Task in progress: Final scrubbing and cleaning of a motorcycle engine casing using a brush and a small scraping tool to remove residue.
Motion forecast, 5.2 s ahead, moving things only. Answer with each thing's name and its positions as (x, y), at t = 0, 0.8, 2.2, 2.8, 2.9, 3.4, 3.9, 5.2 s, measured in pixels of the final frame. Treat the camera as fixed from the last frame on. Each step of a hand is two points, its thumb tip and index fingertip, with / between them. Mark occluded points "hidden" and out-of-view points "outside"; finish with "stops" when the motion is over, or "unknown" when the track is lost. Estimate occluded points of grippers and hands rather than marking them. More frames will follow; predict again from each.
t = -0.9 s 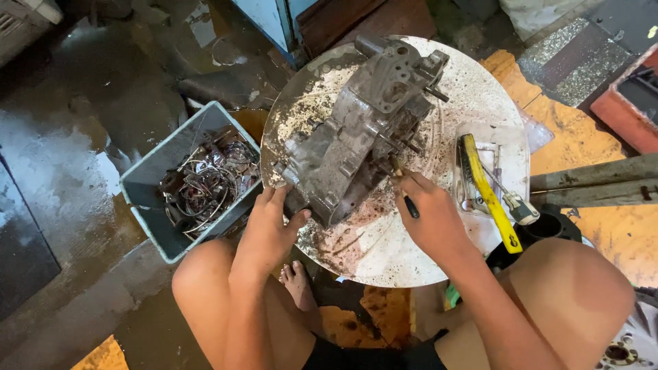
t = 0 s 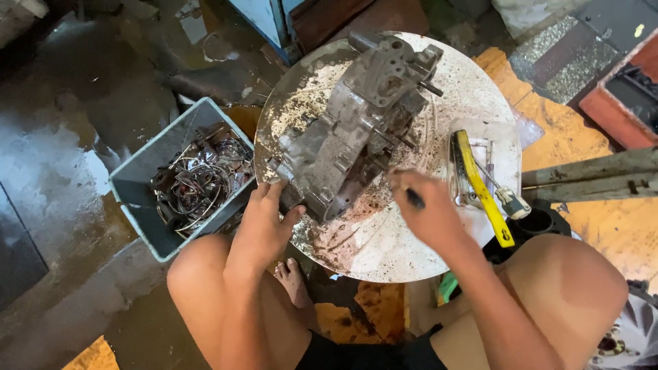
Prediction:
small black-handled brush: (407, 189) (385, 192) (369, 217) (363, 219) (375, 209) (380, 219) (385, 203) (364, 214)
left hand: (300, 209)/(284, 185) (300, 208)/(283, 184) (303, 207)/(284, 182) (296, 216)/(289, 212) (299, 220)/(289, 214) (300, 214)/(289, 187) (297, 217)/(284, 187) (297, 211)/(289, 184)
right hand: (394, 190)/(382, 189) (378, 201)/(375, 198) (385, 216)/(364, 222) (345, 216)/(341, 219) (361, 201)/(367, 216) (364, 217)/(354, 205) (372, 201)/(369, 194) (351, 217)/(346, 214)

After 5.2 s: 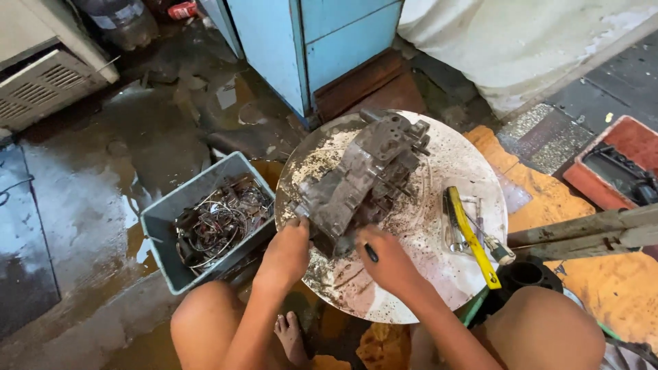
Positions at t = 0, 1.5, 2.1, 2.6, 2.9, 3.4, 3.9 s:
small black-handled brush: (367, 247) (376, 235) (371, 238) (378, 237) (367, 244) (361, 248) (375, 241)
left hand: (309, 243)/(303, 220) (317, 239)/(304, 217) (310, 253)/(298, 224) (320, 242)/(296, 245) (318, 240)/(292, 234) (319, 244)/(292, 239) (323, 239)/(294, 232)
right hand: (356, 248)/(351, 246) (367, 238)/(368, 239) (361, 238)/(363, 229) (366, 236)/(358, 235) (353, 251)/(352, 255) (348, 246)/(344, 252) (358, 232)/(357, 223)

